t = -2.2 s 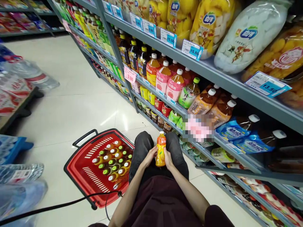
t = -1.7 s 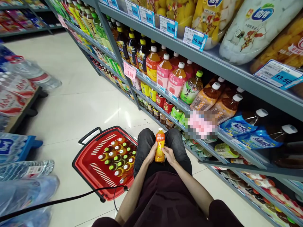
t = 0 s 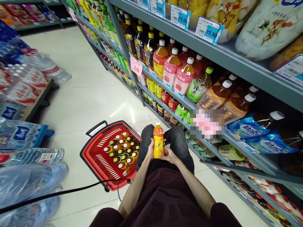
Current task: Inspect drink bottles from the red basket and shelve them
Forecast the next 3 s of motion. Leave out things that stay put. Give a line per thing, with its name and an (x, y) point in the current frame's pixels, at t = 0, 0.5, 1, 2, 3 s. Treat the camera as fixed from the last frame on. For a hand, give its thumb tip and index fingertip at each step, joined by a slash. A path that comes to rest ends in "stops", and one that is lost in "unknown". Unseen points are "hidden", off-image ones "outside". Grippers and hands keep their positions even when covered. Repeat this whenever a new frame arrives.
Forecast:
left hand: (153, 136)/(164, 138) (154, 136)/(165, 141) (154, 136)/(165, 141) (152, 136)/(162, 139) (149, 137)/(156, 132)
right hand: (159, 159)/(158, 151) (157, 160)/(162, 150) (158, 159)/(165, 155) (157, 159)/(162, 149) (169, 146)/(166, 144)

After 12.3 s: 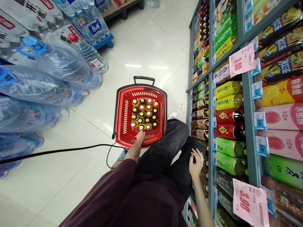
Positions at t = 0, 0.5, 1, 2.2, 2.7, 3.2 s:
orange drink bottle with white cap: hidden hidden (148, 133) (192, 169) (193, 162) (190, 158)

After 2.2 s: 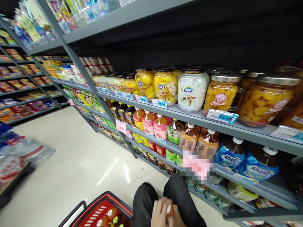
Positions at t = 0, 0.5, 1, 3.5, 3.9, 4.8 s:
orange drink bottle with white cap: (169, 212) (167, 204) stops

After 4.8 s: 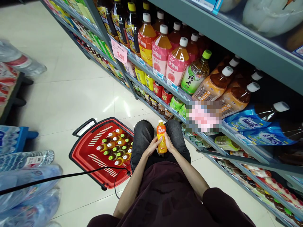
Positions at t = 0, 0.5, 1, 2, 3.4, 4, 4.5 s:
left hand: (163, 138)/(164, 135) (163, 138)/(164, 136) (163, 139)/(164, 135) (162, 140)/(161, 131) stops

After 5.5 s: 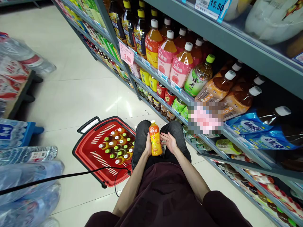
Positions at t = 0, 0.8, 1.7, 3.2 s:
orange drink bottle with white cap: (155, 139) (156, 138) (165, 138) (162, 137)
left hand: (149, 132)/(160, 134) (149, 132)/(160, 134) (153, 133)/(162, 133) (155, 145)/(160, 131)
right hand: (168, 133)/(161, 133) (166, 133)/(161, 134) (170, 131)/(163, 132) (170, 125)/(165, 123)

